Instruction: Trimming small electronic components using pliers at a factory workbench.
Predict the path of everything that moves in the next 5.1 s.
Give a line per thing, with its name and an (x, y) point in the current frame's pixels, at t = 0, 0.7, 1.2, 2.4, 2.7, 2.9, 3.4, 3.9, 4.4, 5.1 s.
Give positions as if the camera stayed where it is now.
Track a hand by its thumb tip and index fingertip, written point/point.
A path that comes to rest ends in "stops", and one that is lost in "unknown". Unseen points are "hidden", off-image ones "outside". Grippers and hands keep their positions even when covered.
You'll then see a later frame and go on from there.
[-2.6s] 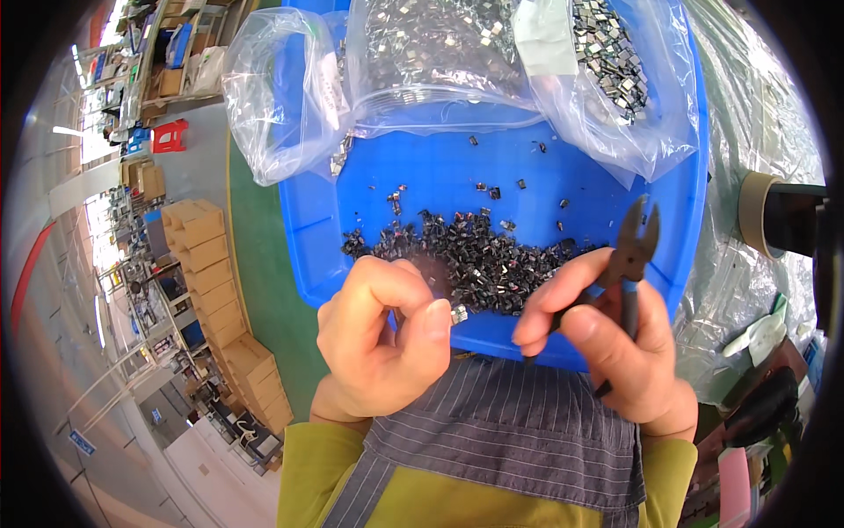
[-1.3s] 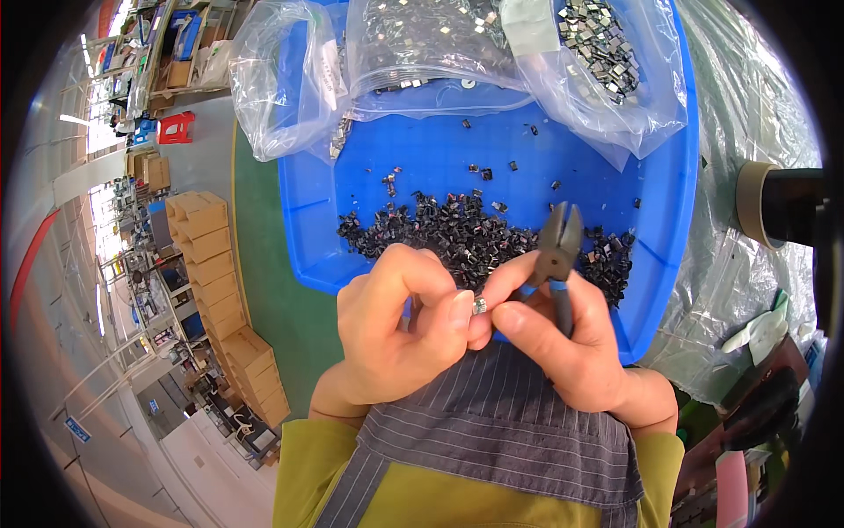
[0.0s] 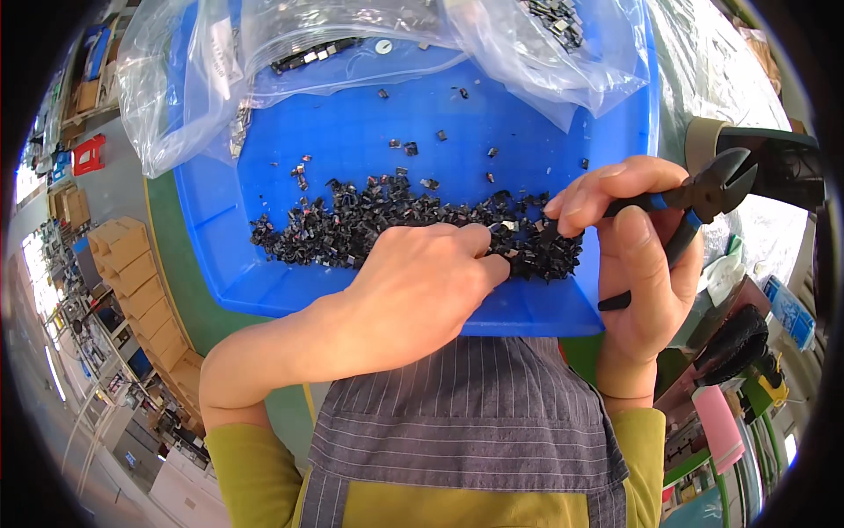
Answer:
black cutting pliers with blue-trimmed handles: (696, 197) (704, 205) (562, 230) (577, 212) (697, 206) (728, 182) (734, 181) stops
small silver and black electronic component: hidden hidden (493, 261) (511, 270) hidden hidden hidden hidden hidden hidden
left hand: (479, 286)/(481, 274) (486, 273)/(483, 266) (460, 268)/(454, 255) (474, 269)/(499, 249) (432, 249)/(440, 236) (418, 205)/(425, 187) (451, 216)/(458, 198) (457, 257)/(461, 243) (484, 229)/(487, 217) (512, 263)/(509, 244)
right hand: (637, 211)/(610, 168) (646, 231)/(610, 180) (513, 255)/(509, 229) (529, 264)/(511, 251) (615, 221)/(587, 199) (682, 189)/(656, 142) (687, 191)/(660, 133) stops

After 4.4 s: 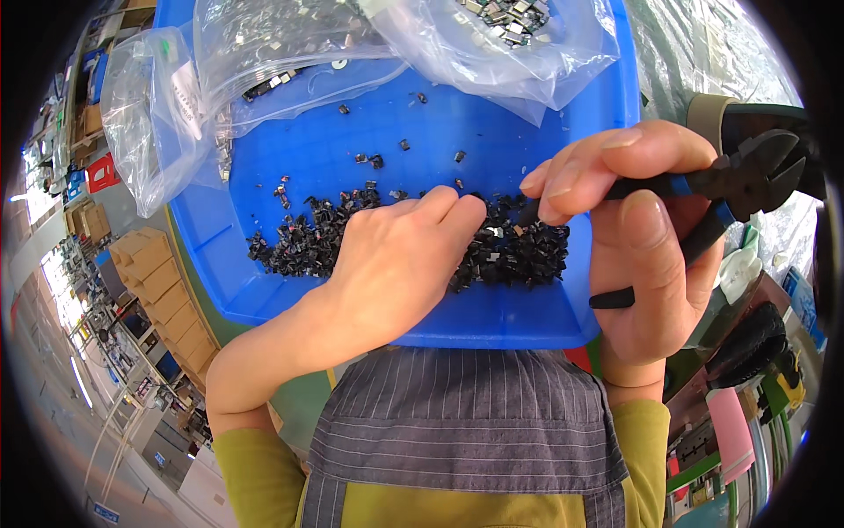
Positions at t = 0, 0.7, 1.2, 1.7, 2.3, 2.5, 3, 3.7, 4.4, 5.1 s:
black cutting pliers with blue-trimmed handles: (720, 183) (725, 178) (750, 197) (557, 198) (518, 216) (515, 221) (518, 220) (517, 223) (542, 236) (550, 235)
small silver and black electronic component: hidden hidden hidden (445, 213) (456, 251) (451, 270) (452, 269) (452, 272) (456, 257) (458, 262)
left hand: (461, 235)/(461, 224) (485, 272)/(482, 253) (534, 207)/(538, 184) (406, 205)/(403, 191) (432, 248)/(422, 235) (429, 262)/(406, 260) (432, 261)/(401, 269) (432, 271)/(409, 274) (435, 269)/(431, 281) (441, 276)/(422, 268)
right hand: (653, 204)/(616, 124) (655, 199)/(617, 118) (697, 211)/(681, 127) (487, 234)/(485, 192) (476, 260)/(483, 237) (475, 269)/(473, 251) (476, 276)/(466, 251) (476, 270)/(467, 248) (482, 259)/(475, 239) (475, 266)/(469, 233)

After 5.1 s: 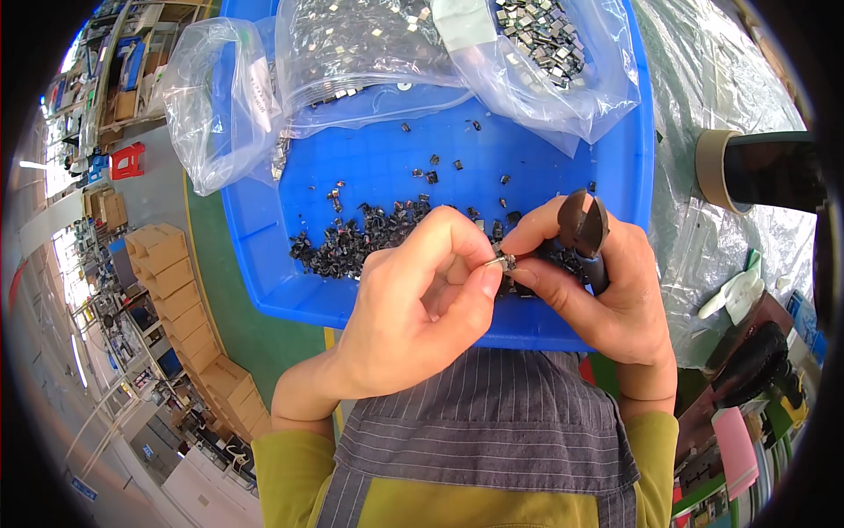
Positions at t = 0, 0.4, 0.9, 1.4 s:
black cutting pliers with blue-trimmed handles: (582, 242) (690, 179) (679, 186) (591, 209)
small silver and black electronic component: (506, 263) (487, 281) hidden hidden
left hand: (491, 275)/(477, 266) (464, 286)/(458, 286) (484, 250)/(481, 247) (451, 232)/(456, 220)
right hand: (520, 267)/(519, 238) (638, 200)/(609, 168) (623, 211)/(594, 175) (530, 243)/(531, 215)

